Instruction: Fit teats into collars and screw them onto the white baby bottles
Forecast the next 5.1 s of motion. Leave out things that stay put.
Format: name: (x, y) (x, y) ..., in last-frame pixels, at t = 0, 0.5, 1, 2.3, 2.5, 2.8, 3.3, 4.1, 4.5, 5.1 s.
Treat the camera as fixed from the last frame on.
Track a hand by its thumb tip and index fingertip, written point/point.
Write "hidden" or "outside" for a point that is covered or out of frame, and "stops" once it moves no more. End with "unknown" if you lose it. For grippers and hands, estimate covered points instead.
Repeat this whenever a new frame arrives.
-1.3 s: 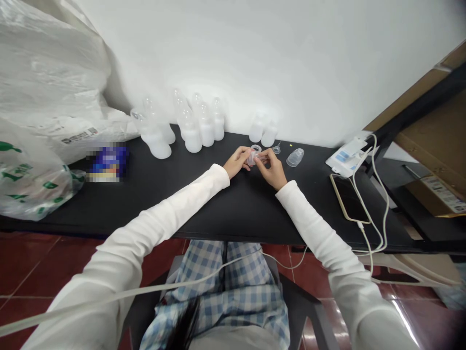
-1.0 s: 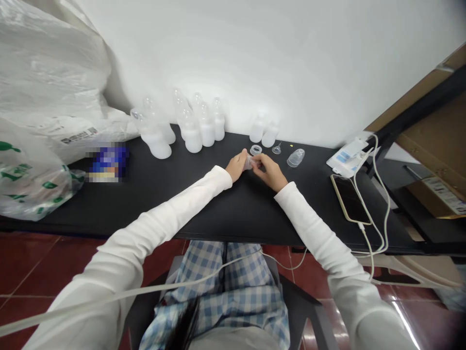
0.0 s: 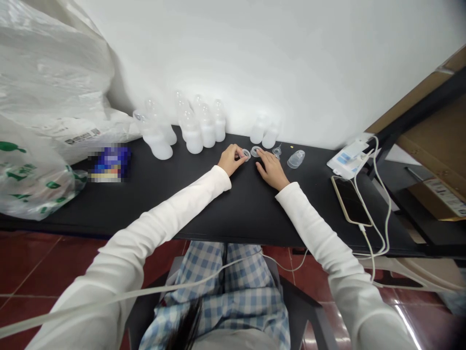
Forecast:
white baby bottle: (193, 137) (193, 137) (192, 133) (244, 171) (240, 171) (234, 164) (227, 163) (244, 130) (252, 133) (252, 133)
translucent collar ring: (189, 122) (189, 122) (190, 122) (261, 172) (257, 172) (254, 161) (281, 147) (281, 155) (274, 157) (258, 163)
clear silicone teat: hidden hidden hidden hidden hidden hidden (286, 149) (282, 155) (280, 157) (263, 163)
clear dome cap: (186, 112) (186, 112) (188, 115) (253, 164) (264, 172) (261, 162) (289, 151) (291, 157) (284, 159) (267, 164)
left hand: (247, 158)/(242, 156) (235, 148)/(229, 128) (204, 144)/(178, 131) (246, 178)/(248, 161) (239, 157)/(243, 167) (235, 144)/(240, 166) (230, 146)/(237, 168) (248, 137)/(242, 130) (258, 146)/(258, 144) (257, 157)/(249, 165)
right hand: (257, 163)/(254, 151) (260, 163)/(259, 152) (261, 161)/(259, 154) (269, 158)/(257, 167) (258, 168)/(255, 162) (254, 169)/(254, 158) (277, 153)/(279, 151) (287, 151)/(285, 153) (279, 151)/(279, 152) (259, 156)/(263, 164)

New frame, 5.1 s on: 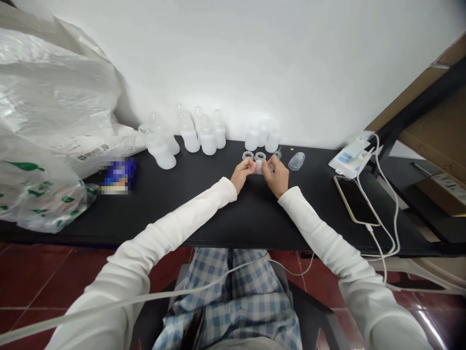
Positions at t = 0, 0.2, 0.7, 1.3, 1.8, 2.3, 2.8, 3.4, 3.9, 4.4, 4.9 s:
translucent collar ring: (258, 167) (254, 168) (244, 169) (241, 167) (245, 164) (250, 169) (239, 171) (236, 157) (238, 152) stops
clear silicone teat: (265, 167) (259, 168) (248, 170) (243, 168) (252, 166) (254, 169) (251, 171) (263, 166) stops
clear dome cap: (268, 168) (261, 170) (251, 170) (309, 151) (298, 156) (302, 157) stops
left hand: (257, 161)/(251, 170) (254, 158)/(248, 168) (252, 158)/(244, 166) (244, 154)/(239, 164) (246, 155)/(239, 164) (253, 164)/(244, 165) (236, 156)/(241, 168) (237, 160)/(235, 156) (237, 160)/(238, 147) (209, 156)/(197, 138) (175, 159)/(146, 150)
right hand: (260, 161)/(265, 168) (250, 170)/(256, 169) (256, 177)/(245, 179) (300, 145)/(306, 138) (287, 152)/(291, 143) (253, 172)/(254, 165) (256, 174)/(250, 173) (273, 157)/(281, 145) (273, 158)/(279, 149) (274, 160)/(276, 153) (276, 159)/(276, 154)

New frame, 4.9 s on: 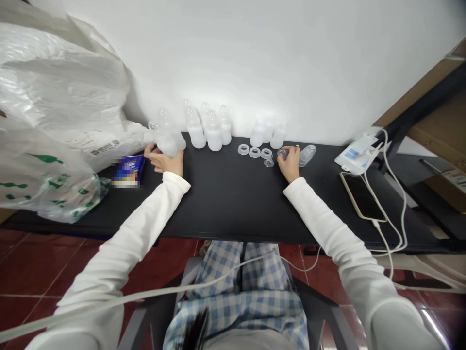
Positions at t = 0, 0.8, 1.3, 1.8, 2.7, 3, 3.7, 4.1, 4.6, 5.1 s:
white baby bottle: (166, 143) (252, 152) (256, 164) (240, 158) (233, 151) (233, 151) (246, 160) (244, 162) (245, 161) (234, 150)
translucent collar ring: (159, 132) (270, 152) (274, 163) (256, 158) (248, 143) (249, 144) (264, 164) (260, 163) (264, 163) (287, 150)
clear silicone teat: hidden (276, 153) (269, 156) (263, 159) (255, 139) (257, 141) (270, 166) (270, 165) (269, 163) (293, 155)
clear dome cap: (154, 125) (279, 153) (281, 163) (266, 160) (317, 139) (310, 148) stops
left hand: (182, 155)/(154, 146) (243, 158)/(251, 150) (256, 170)/(255, 157) (233, 145)/(235, 153) (227, 140)/(232, 147) (228, 137)/(232, 148) (246, 153)/(243, 151) (235, 146)/(239, 156) (238, 153)/(240, 151) (220, 138)/(229, 147)
right hand: (281, 156)/(281, 150) (287, 148)/(277, 143) (282, 152)/(273, 160) (258, 165)/(257, 156) (306, 138)/(318, 133) (301, 143)/(312, 138) (254, 171)/(256, 156) (261, 166)/(255, 165) (258, 167)/(259, 154) (280, 150)/(285, 145)

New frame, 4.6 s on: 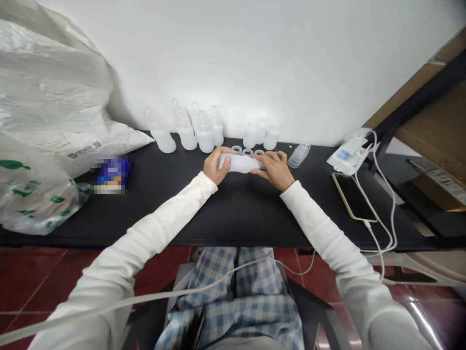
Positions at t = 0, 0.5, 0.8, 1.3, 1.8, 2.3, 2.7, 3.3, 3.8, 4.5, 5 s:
white baby bottle: (237, 163) (227, 152) (232, 140) (237, 131) (240, 133) stops
translucent collar ring: (259, 153) (259, 153) (259, 153) (259, 153) (258, 153) (246, 153) stops
translucent collar ring: (237, 150) (237, 150) (237, 150) (237, 150) (237, 150) (229, 148) (230, 148) (230, 148) (230, 148) (230, 148) (225, 151)
translucent collar ring: (256, 165) (280, 151) (277, 146) (282, 147) (280, 148) (263, 158) (256, 163) (247, 168) (243, 168) stops
clear silicone teat: (262, 165) (287, 156) (283, 149) (289, 148) (286, 151) (271, 160) (262, 163) (251, 167) (249, 167) (272, 150) (263, 155)
left hand: (229, 155)/(232, 153) (212, 139)/(222, 149) (237, 143)/(231, 139) (245, 135)/(235, 128) (256, 160)/(263, 155) (248, 163)/(254, 155) (253, 162)/(259, 156) (246, 158)/(248, 165) (246, 154)/(243, 169) (246, 169)/(243, 162) (246, 162)/(245, 148)
right hand: (251, 169)/(253, 155) (273, 152)/(278, 147) (273, 151)/(279, 138) (278, 149)/(287, 134) (277, 148)/(282, 145) (260, 158)/(267, 155) (255, 164)/(256, 159) (249, 169)/(251, 167) (253, 170)/(248, 168) (273, 151)/(272, 143) (268, 155)/(262, 148)

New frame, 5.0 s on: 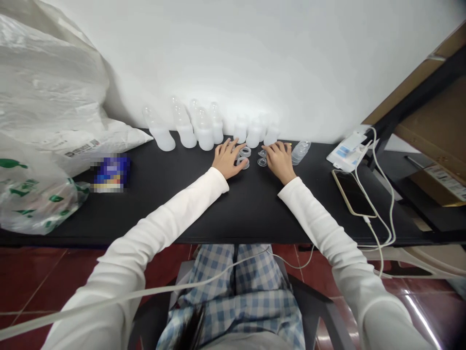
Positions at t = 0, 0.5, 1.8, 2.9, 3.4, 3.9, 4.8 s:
white baby bottle: (162, 137) (162, 137) (159, 126) (244, 162) (236, 162) (229, 159) (229, 132)
translucent collar ring: (245, 152) (236, 153) stops
bottle top with collar, teat and clear cap: (149, 115) (149, 115) (145, 106) (266, 163) (259, 165) (254, 161) (286, 143)
left hand: (246, 160)/(245, 146) (241, 163)/(237, 152) (173, 127)/(146, 120) (241, 170)/(239, 151) (225, 150)/(231, 153) (218, 145)/(224, 151) (231, 137)/(227, 131)
right hand: (267, 153)/(262, 146) (273, 155)/(264, 144) (270, 154)/(265, 150) (276, 151)/(271, 169) (257, 162)/(259, 165) (249, 170)/(252, 153) (277, 148)/(290, 139)

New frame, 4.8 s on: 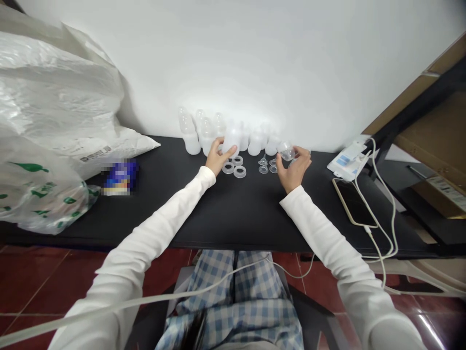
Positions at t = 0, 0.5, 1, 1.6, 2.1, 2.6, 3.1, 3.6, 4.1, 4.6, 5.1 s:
white baby bottle: (232, 140) (244, 139) (247, 136) (262, 138) stops
bottle top with collar, teat and clear cap: (286, 152) (287, 151) (288, 150) (288, 151) (263, 163) (255, 170) (250, 167) (249, 168) (262, 168) (257, 166) (248, 168)
left hand: (234, 145)/(230, 139) (247, 150)/(238, 139) (254, 150)/(240, 129) (264, 151)/(255, 132) (256, 169)/(259, 159) (252, 164)/(244, 171) (246, 163)/(239, 168) (249, 160)/(242, 169) (257, 174)/(256, 173) (252, 165)/(248, 171) (248, 158)/(240, 168)
right hand: (278, 156)/(291, 147) (278, 156)/(290, 147) (280, 155)/(292, 147) (280, 155)/(292, 147) (259, 167)/(266, 156) (251, 171)/(259, 171) (250, 175)/(248, 166) (259, 174)/(247, 170) (264, 165)/(263, 163) (254, 171)/(258, 166) (251, 178)/(248, 178)

